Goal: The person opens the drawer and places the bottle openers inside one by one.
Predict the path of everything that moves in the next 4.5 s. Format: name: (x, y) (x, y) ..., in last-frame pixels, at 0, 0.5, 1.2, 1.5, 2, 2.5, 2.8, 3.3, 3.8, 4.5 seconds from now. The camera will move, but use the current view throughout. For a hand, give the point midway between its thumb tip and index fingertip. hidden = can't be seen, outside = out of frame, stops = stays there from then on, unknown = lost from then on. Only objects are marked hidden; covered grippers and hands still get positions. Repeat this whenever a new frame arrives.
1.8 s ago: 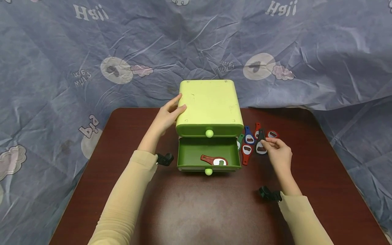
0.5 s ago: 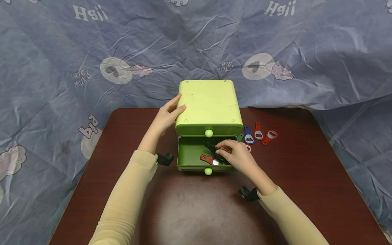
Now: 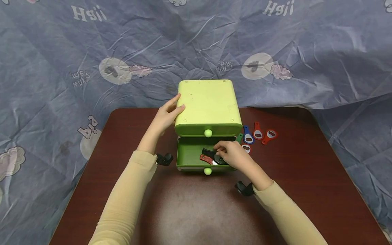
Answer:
red bottle opener: (246, 148) (246, 148) (246, 148) (246, 148) (246, 148) (246, 152) (245, 151) (245, 153) (248, 155) (258, 137)
right hand: (220, 151) (223, 150) (250, 139) (253, 143) (253, 145) (252, 146) (251, 148) (252, 151) (255, 152) (264, 134)

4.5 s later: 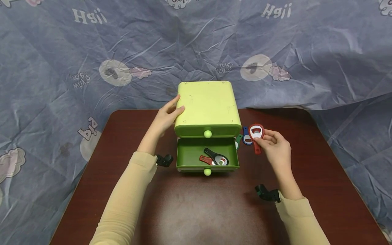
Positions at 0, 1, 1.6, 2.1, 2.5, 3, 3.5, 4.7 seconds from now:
red bottle opener: (257, 137) (223, 143) (203, 155) (200, 160) stops
right hand: (263, 135) (228, 143) (208, 154) (204, 159) (203, 159) (206, 156) (216, 150) (210, 178)

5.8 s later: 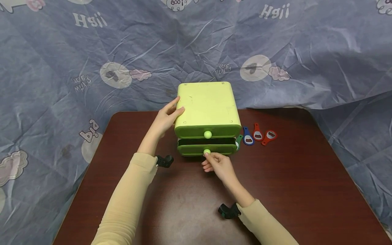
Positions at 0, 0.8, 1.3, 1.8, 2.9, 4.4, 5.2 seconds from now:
right hand: (208, 156) (208, 149) (208, 148) (208, 149) (212, 153) (211, 154) (210, 157)

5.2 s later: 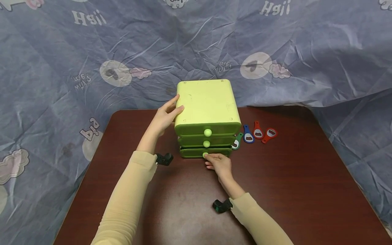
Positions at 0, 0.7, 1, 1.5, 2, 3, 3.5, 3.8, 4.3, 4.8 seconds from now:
green bottom drawer: (206, 153) (206, 157) (206, 160) stops
right hand: (211, 155) (210, 165) (211, 171) (210, 176) (210, 181) (246, 142) (245, 138) stops

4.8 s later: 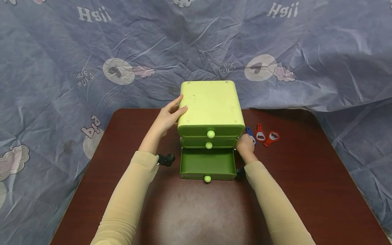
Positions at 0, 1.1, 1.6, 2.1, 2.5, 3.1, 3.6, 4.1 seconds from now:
green bottle opener: hidden (247, 146) (237, 152) (220, 162) (215, 167) (214, 171) stops
right hand: (247, 141) (252, 146) (240, 153) (223, 164) (219, 170) (224, 160) (251, 140) (259, 136)

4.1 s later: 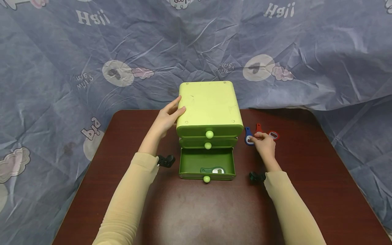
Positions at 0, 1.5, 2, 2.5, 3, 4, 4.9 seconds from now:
blue bottle opener: (249, 137) (251, 139) (256, 146) (250, 157) (226, 160) (208, 162) (208, 162)
right hand: (258, 136) (257, 140) (263, 143) (256, 152) (233, 157) (213, 158) (235, 156)

